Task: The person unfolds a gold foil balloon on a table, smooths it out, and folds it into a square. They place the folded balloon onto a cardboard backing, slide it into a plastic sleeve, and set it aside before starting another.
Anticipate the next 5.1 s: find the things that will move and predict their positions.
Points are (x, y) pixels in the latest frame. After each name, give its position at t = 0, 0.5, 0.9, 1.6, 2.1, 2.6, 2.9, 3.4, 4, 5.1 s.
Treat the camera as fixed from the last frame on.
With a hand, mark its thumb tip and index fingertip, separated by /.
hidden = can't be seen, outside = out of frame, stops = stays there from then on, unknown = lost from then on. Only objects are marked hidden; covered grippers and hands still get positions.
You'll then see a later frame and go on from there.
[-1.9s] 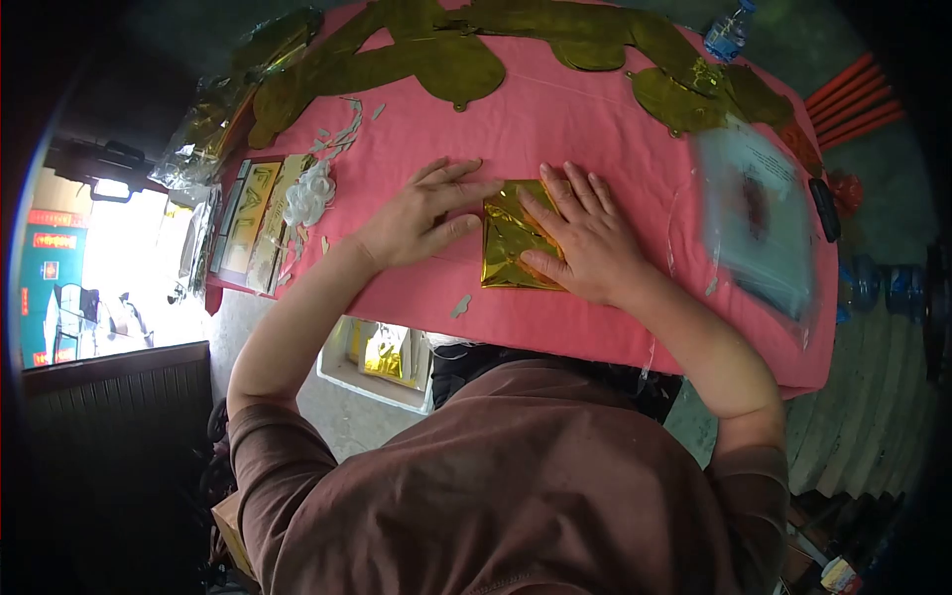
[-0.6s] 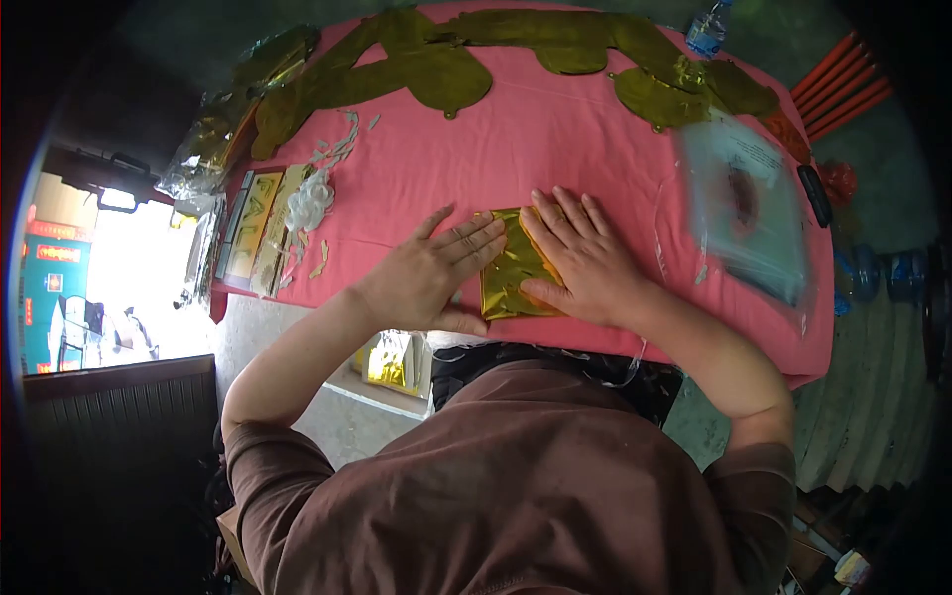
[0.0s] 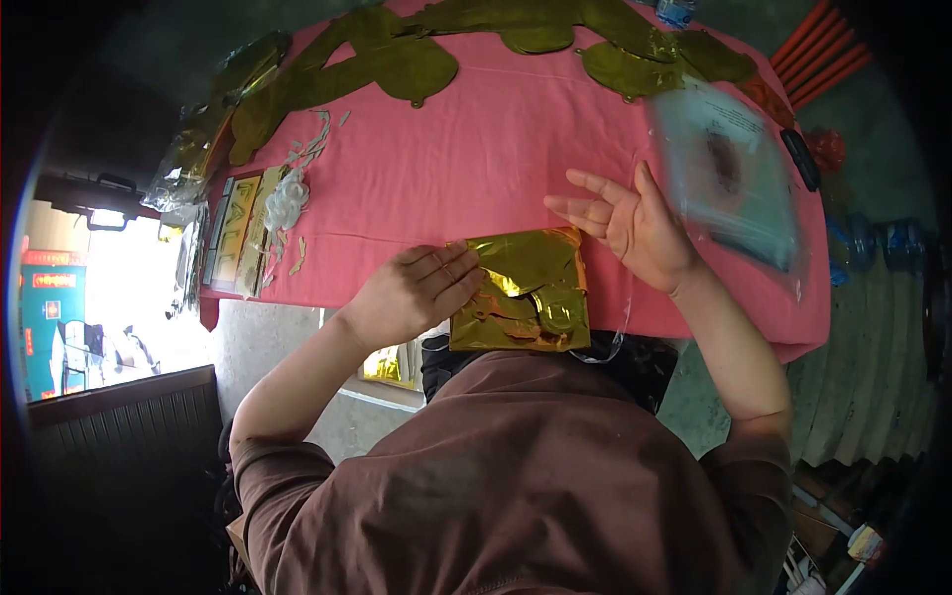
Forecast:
folded gold foil balloon: (519, 290) (502, 144) (514, 142) (541, 138) (542, 139) (537, 141) (537, 142) (604, 78) (573, 100) (511, 163)
cardboard backing card: (236, 229) (236, 229) (236, 229) (236, 229) (222, 230) (224, 227) (218, 194) (261, 114) (491, 209) (491, 209)
left hand: (454, 296)/(474, 268) (484, 185)/(501, 178) (488, 177)/(509, 171) (235, 217)/(229, 210) (263, 219)/(252, 219) (255, 211)/(249, 218) (230, 210)/(229, 223) (216, 154)/(227, 160) (291, 181)/(283, 176) (398, 157)/(399, 141)
right hand: (637, 162)/(566, 172) (579, 177)/(553, 172) (544, 165)/(545, 167) (567, 160)/(572, 166) (567, 162)/(570, 165) (566, 164)/(567, 167) (565, 166)/(567, 168) (627, 118)/(622, 115) (604, 132)/(602, 131) (550, 176)/(550, 176)

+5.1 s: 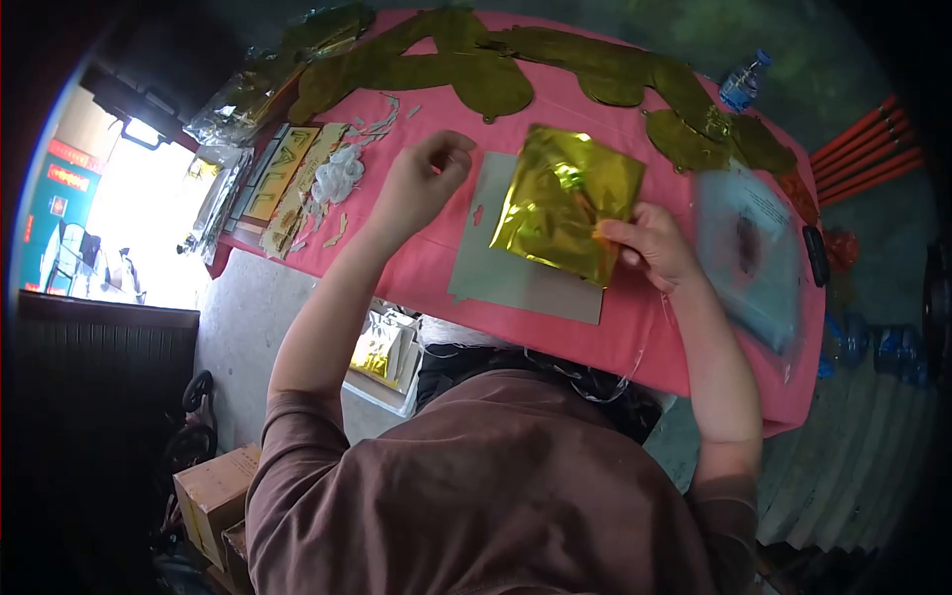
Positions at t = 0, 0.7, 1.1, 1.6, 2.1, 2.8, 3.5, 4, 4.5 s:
folded gold foil balloon: (568, 202) (552, 234) (554, 235) (553, 233) (543, 234) (599, 234) stops
cardboard backing card: (531, 241) (531, 241) (531, 241) (531, 241) (537, 240) (599, 242) (581, 238) stops
clear plastic sleeve with warning text: (747, 247) (747, 247) (747, 247) (747, 247) (747, 247) (747, 247) (747, 247) (756, 250) (766, 250)
left hand: (469, 167)/(473, 152) (566, 277)/(580, 213) (567, 278)/(581, 213) (567, 277)/(576, 201) (531, 274)/(530, 186) (593, 273)/(599, 190) (710, 281)/(723, 268) (720, 276)/(727, 270) (745, 226)/(742, 224)
right hand: (603, 225)/(601, 225) (575, 240)/(581, 214) (594, 246)/(621, 214) (566, 243)/(579, 191) (556, 258)/(586, 192) (615, 230)/(630, 189) (610, 240)/(629, 194) stops

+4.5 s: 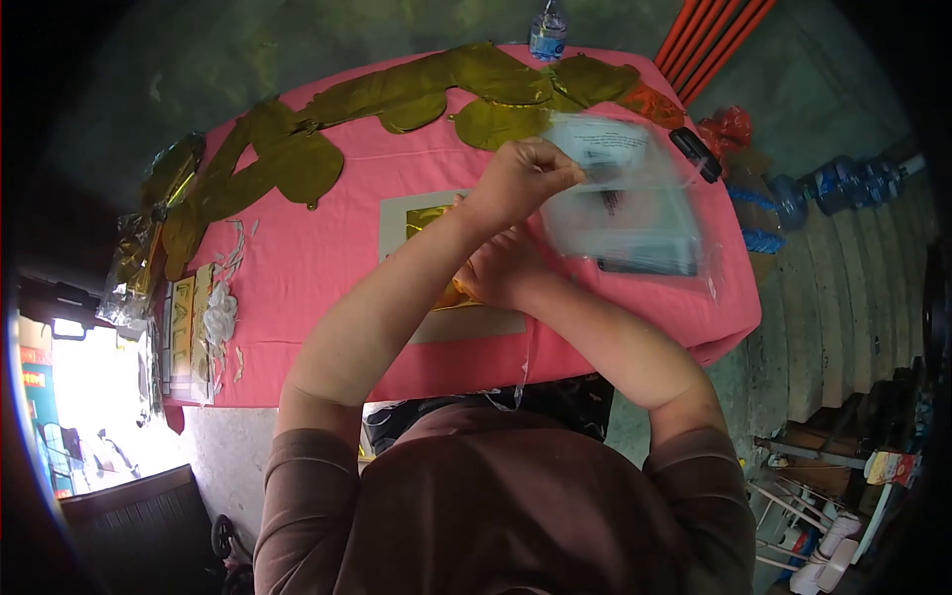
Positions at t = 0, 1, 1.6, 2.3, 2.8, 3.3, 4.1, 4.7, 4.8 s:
clear plastic sleeve with warning text: (617, 186) (286, 301) (290, 308) (297, 303) (286, 301) (287, 297) (286, 301) (292, 293) (295, 292)
left hand: (575, 178)/(574, 177) (262, 376)/(266, 360) (354, 310)/(352, 291) (373, 262)/(369, 270) (340, 298)/(325, 274) (328, 291)/(324, 270) (321, 285)/(316, 280) (330, 269)/(317, 264) (341, 277)/(327, 277)

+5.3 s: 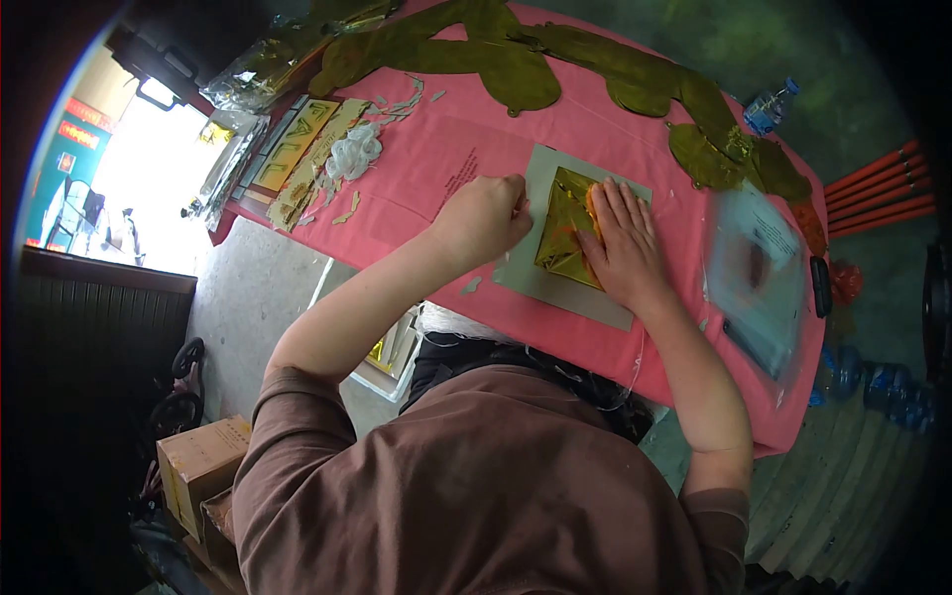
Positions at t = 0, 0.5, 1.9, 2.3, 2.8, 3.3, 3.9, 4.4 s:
folded gold foil balloon: (583, 232) (583, 232) (591, 232) (556, 218) (507, 199) (516, 199) (527, 183) (510, 174)
cardboard backing card: (574, 237) (574, 237) (577, 235) (541, 222) (499, 202) (506, 199) (524, 180) (508, 170)
clear plastic sleeve with warning text: (472, 187) (474, 195) (499, 203) (513, 207) (501, 202) (508, 201) (525, 184) (510, 174)
left hand: (522, 215)/(512, 211) (528, 232)/(508, 233) (550, 234)/(530, 237) (550, 249)/(537, 241) (533, 246)/(529, 236) (546, 267)/(528, 240) (545, 291)/(552, 265) (528, 284)/(553, 254)

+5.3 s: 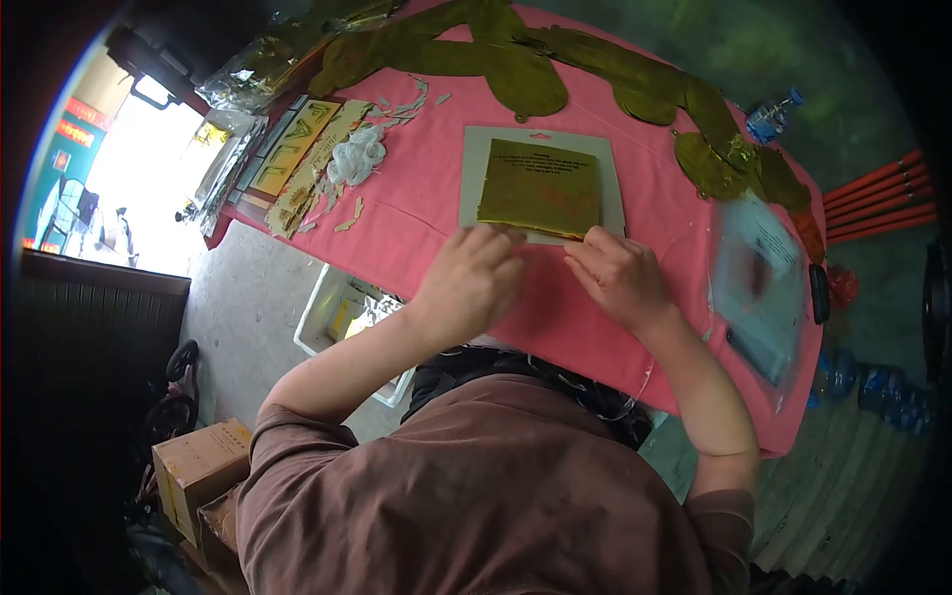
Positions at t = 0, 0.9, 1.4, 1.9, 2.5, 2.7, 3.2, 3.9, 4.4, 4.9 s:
folded gold foil balloon: (541, 189) (539, 185) (540, 185) (542, 184) (538, 182) (530, 177) (544, 192) (561, 190) stops
cardboard backing card: (541, 186) (539, 182) (542, 182) (544, 182) (538, 178) (532, 173) (546, 187) (563, 189) stops
clear plastic sleeve with warning text: (541, 189) (539, 185) (542, 185) (544, 185) (538, 182) (532, 178) (547, 192) (564, 194) stops
thin white plastic straw: hidden hidden hidden hidden hidden hidden hidden hidden (756, 257) (783, 249)
left hand: (512, 292)/(524, 269) (498, 242)/(503, 212) (537, 241)/(544, 206) (527, 281)/(536, 252) (528, 303)/(544, 266) (527, 303)/(545, 266) (536, 295)/(556, 265) (577, 240)/(583, 221) (575, 238)/(583, 220) unknown
right hand: (573, 261)/(572, 249) (559, 261)/(558, 217) (560, 266)/(563, 217) (576, 246)/(571, 223) (554, 234)/(562, 237) (556, 230)/(560, 235) (579, 284)/(578, 258) (781, 308)/(784, 306) (764, 283)/(779, 265) (790, 265)/(801, 274)

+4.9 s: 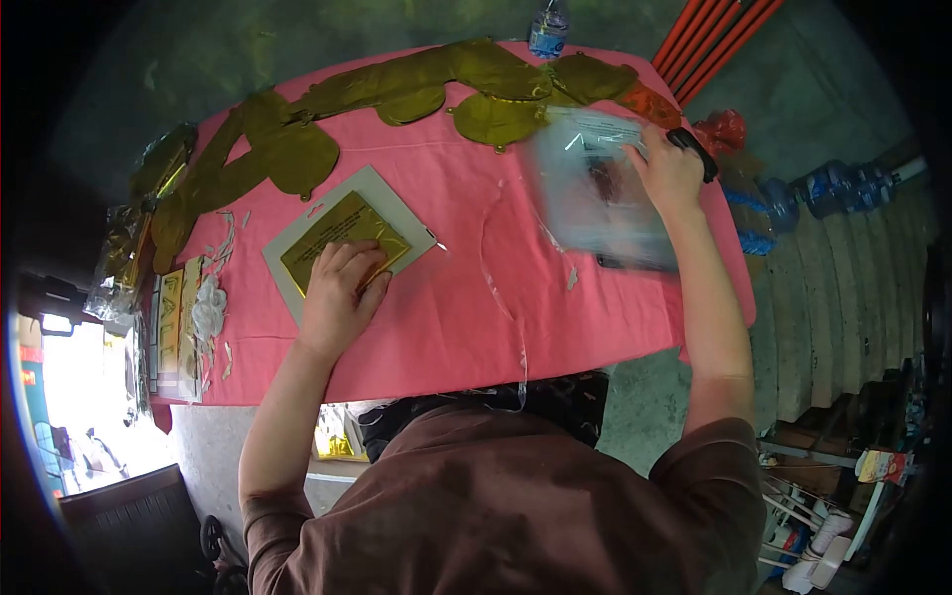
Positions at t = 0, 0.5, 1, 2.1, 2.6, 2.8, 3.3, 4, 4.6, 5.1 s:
folded gold foil balloon: (344, 246) (341, 247) (333, 247) (331, 258) (328, 259) (329, 259) (332, 258) (332, 263) stops
cardboard backing card: (346, 244) (344, 245) (335, 244) (328, 256) (326, 257) (326, 258) (329, 255) (328, 261) stops
clear plastic sleeve with warning text: (349, 247) (347, 248) (339, 247) (332, 258) (329, 260) (329, 261) (332, 258) (331, 264) stops
thin white plastic straw: (613, 140) (603, 154) (592, 169) (414, 244) (389, 227) (390, 232) (388, 230) hidden hidden hidden
right hand: (630, 150)/(648, 150) (609, 160)/(607, 151) (612, 181)/(613, 176) (434, 269)/(438, 253) (425, 247)/(428, 251) (421, 259)/(419, 253) (404, 283)/(399, 255) (413, 265)/(414, 259) (364, 322)/(362, 318) (366, 325)/(361, 322)

